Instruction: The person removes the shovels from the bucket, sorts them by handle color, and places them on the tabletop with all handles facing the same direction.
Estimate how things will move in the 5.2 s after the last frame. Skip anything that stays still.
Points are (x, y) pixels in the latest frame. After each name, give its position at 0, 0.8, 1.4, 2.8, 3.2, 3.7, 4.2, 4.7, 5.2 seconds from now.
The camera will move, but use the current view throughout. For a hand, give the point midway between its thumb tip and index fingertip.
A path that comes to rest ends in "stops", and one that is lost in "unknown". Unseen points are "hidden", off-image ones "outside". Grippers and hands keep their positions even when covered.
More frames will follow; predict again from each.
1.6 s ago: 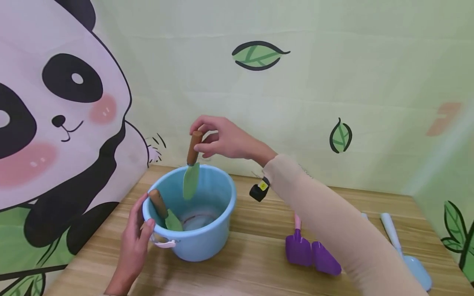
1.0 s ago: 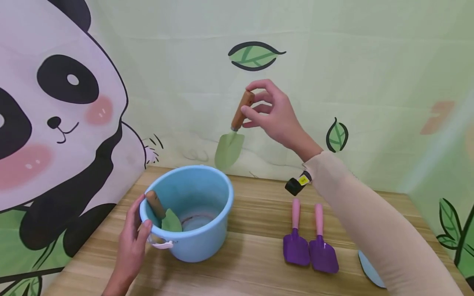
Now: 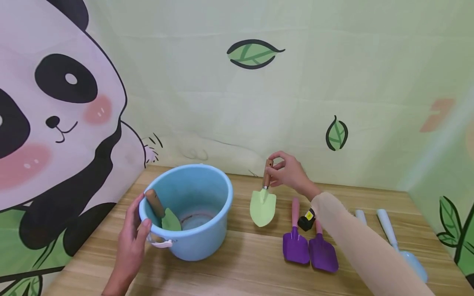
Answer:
green shovel with wooden handle: (264, 193) (261, 218) (263, 225) (264, 226) (262, 234) stops
right hand: (262, 164) (258, 187) (259, 194) (261, 191) (247, 172) (209, 165) (183, 171) (159, 183) (146, 193)

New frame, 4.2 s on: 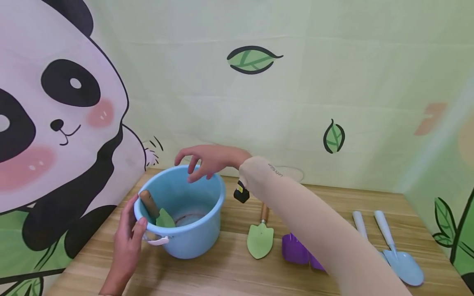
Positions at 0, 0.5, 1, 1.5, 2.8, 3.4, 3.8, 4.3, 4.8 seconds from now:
green shovel with wooden handle: (158, 215) (158, 215) (158, 215) (158, 213) (169, 183) (208, 145) (240, 136) (254, 158) (247, 188)
right hand: (184, 172) (160, 185) (148, 194) (150, 198) (168, 159) (218, 116) (251, 110) (262, 135) (251, 162)

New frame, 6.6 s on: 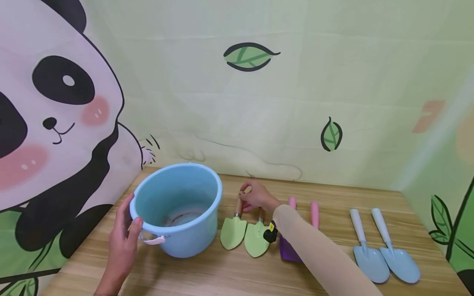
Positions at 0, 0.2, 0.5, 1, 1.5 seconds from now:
left hand: (144, 200) (143, 200) (143, 200) (133, 198) unknown
right hand: (238, 190) (237, 190) (240, 188) (251, 181) unknown

